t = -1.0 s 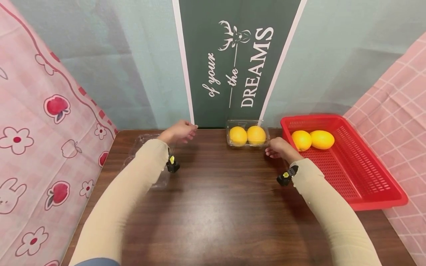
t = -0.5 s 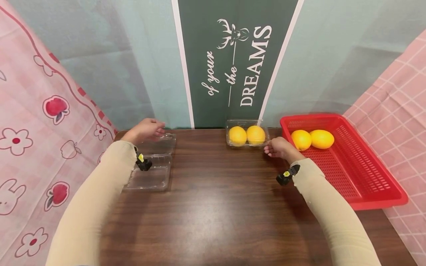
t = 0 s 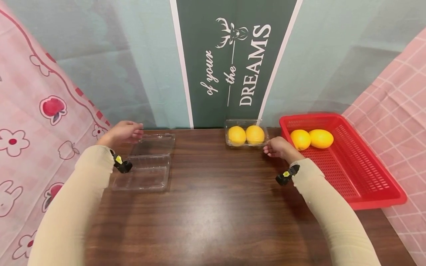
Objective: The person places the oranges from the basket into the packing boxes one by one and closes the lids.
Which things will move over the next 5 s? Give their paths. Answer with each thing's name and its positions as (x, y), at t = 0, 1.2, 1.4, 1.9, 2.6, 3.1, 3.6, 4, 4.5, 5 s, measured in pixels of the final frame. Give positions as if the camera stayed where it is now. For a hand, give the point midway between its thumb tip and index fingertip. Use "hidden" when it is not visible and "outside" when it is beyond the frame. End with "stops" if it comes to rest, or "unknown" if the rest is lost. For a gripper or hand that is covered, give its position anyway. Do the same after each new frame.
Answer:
clear plastic clamshell box: (150, 162) (150, 162) (150, 162) (150, 160) (151, 160) (155, 162) (162, 163) (167, 164) (175, 165) (184, 165)
left hand: (144, 127) (125, 157) (125, 161) (125, 166) (127, 167) (131, 168) (138, 169) (145, 169) (155, 169) (164, 169)

